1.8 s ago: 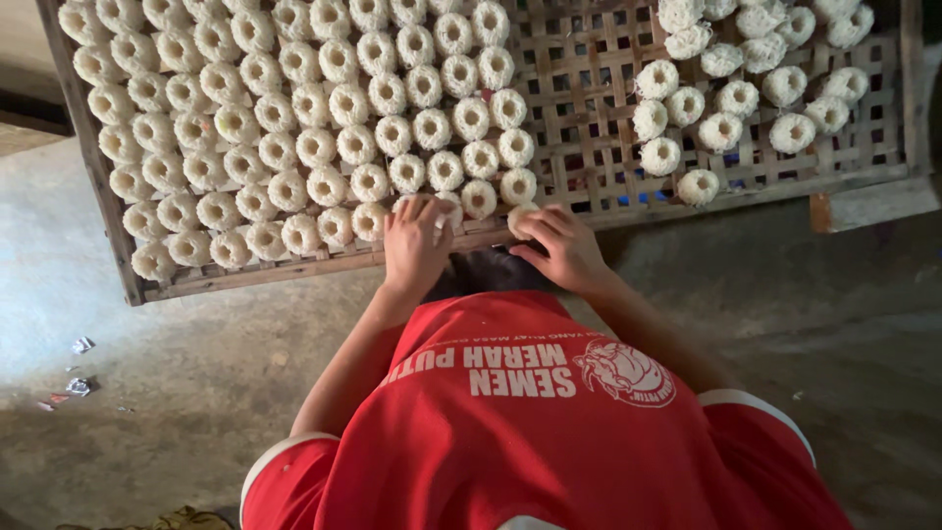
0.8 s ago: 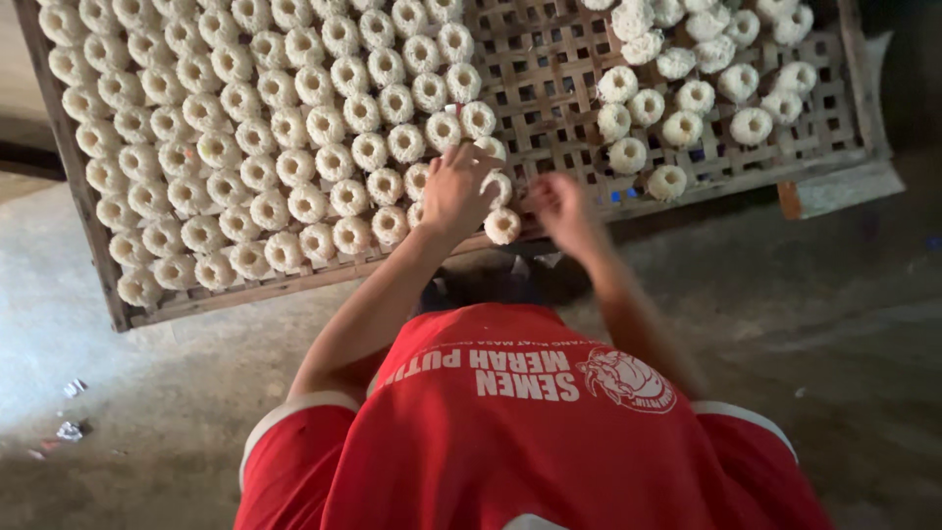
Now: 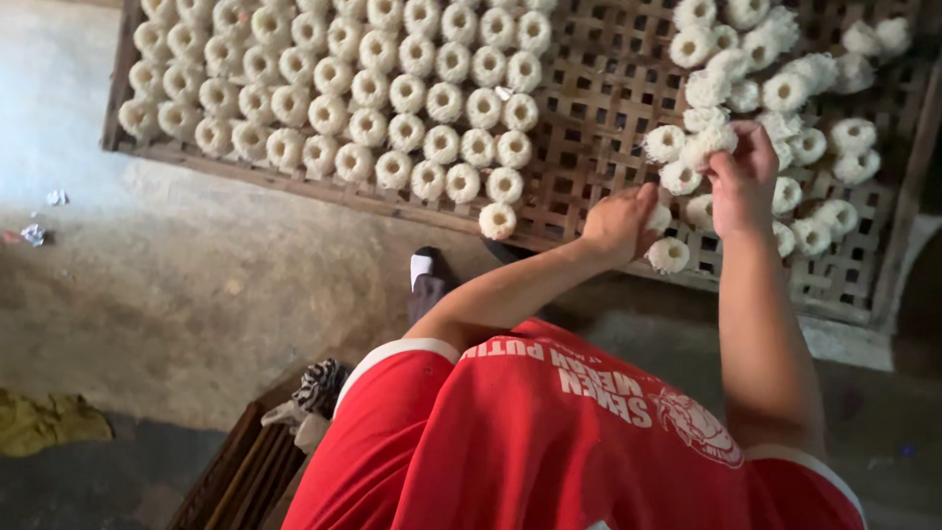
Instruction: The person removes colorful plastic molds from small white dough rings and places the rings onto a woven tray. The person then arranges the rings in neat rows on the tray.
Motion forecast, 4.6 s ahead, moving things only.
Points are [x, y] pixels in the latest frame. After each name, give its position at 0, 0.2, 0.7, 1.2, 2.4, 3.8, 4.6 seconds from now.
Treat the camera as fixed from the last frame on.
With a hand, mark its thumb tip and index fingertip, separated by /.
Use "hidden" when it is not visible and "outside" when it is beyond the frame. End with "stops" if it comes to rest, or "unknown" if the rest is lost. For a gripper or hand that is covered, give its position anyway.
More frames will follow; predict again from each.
white dough ring: [497, 221] [497, 221] hidden hidden hidden hidden [455, 211]
white dough ring: [655, 218] [598, 225] [375, 208] [358, 209] [362, 217] [363, 209] [370, 191]
white dough ring: [711, 143] [612, 124] [424, 211] [419, 217] hidden [415, 217] [432, 174]
left hand: [655, 229]/[648, 198] [603, 234]/[592, 200] [393, 210]/[383, 194] [391, 213]/[373, 196] [410, 179]/[394, 154] [403, 233]/[404, 213] [407, 219]/[402, 194]
right hand: [711, 152]/[722, 135] [619, 134]/[632, 102] [425, 208]/[427, 194] [422, 180]/[420, 165] [407, 230]/[416, 214] [441, 216]/[455, 213] [500, 221]/[507, 208]

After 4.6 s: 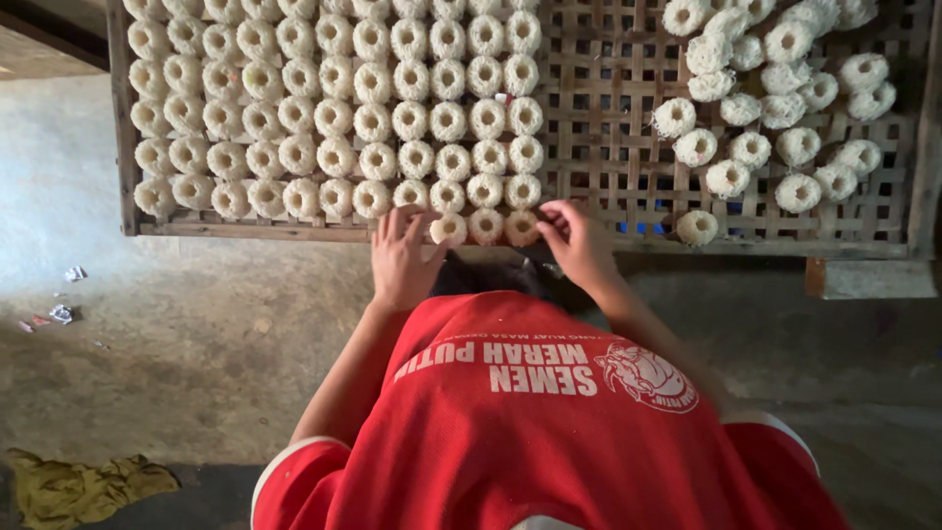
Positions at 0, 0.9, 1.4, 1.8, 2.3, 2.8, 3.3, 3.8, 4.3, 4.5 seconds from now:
white dough ring: [521, 228] [519, 173] [519, 173] [519, 173] hidden hidden hidden hidden hidden hidden
white dough ring: [449, 230] [442, 172] [442, 172] [442, 172] [442, 172] [442, 172] hidden hidden hidden hidden
left hand: [449, 241]/[439, 217] [499, 128]/[480, 106] [481, 128]/[476, 116] [471, 122]/[455, 108] outside outside outside outside outside outside
right hand: [540, 223]/[545, 209] [503, 83]/[511, 77] [547, 94]/[556, 88] [525, 109]/[532, 103] outside outside outside outside outside outside

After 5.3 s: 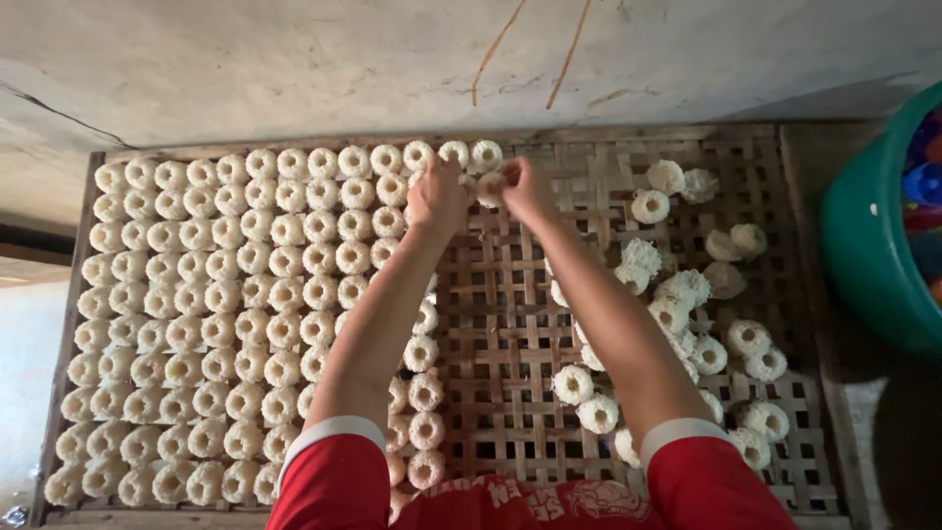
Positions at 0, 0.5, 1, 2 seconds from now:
white dough ring: [651, 206] [651, 206] [591, 210] [491, 215]
white dough ring: [562, 262] [562, 262] [562, 262] [463, 214]
left hand: [470, 188]/[456, 165] [458, 180]/[447, 168] [540, 215]/[541, 203] [461, 213]/[451, 200]
right hand: [494, 179]/[504, 170] [496, 173]/[502, 168] [651, 174]/[631, 162] [491, 209]/[502, 203]

